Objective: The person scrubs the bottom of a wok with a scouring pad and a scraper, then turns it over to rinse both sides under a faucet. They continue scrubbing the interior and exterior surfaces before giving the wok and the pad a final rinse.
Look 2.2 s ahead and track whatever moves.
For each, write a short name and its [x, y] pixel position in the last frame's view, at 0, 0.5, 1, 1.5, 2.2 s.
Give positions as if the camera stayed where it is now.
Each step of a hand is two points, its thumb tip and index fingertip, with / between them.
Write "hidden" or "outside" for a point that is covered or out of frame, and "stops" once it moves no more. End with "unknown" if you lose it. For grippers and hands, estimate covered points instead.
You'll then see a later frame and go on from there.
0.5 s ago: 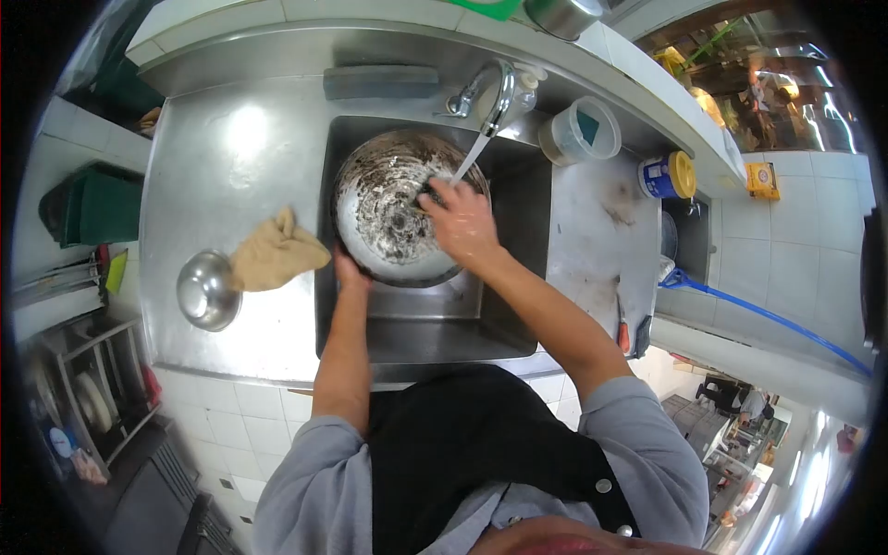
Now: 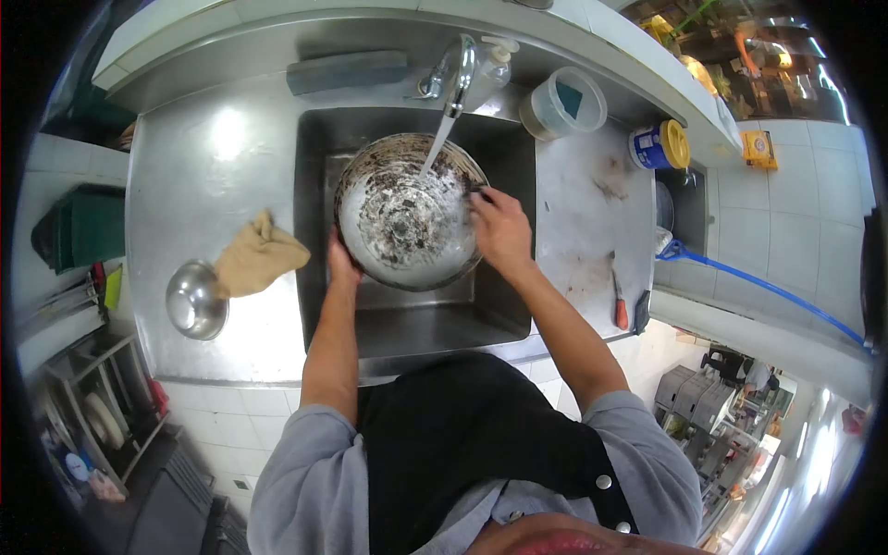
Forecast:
burnt steel wok: [412, 212] [472, 208] [542, 248] [568, 262] [562, 264]
dark scouring pad: [479, 193] [559, 229] [604, 289] [622, 292] [609, 294]
left hand: [333, 225]/[353, 216] [380, 205]/[405, 206] [472, 191]/[479, 202] [503, 179]/[497, 188] [447, 110]/[427, 88]
right hand: [474, 217]/[473, 197] [551, 228]/[551, 217] [602, 288]/[600, 280] [616, 295]/[624, 285] [601, 297]/[614, 287]

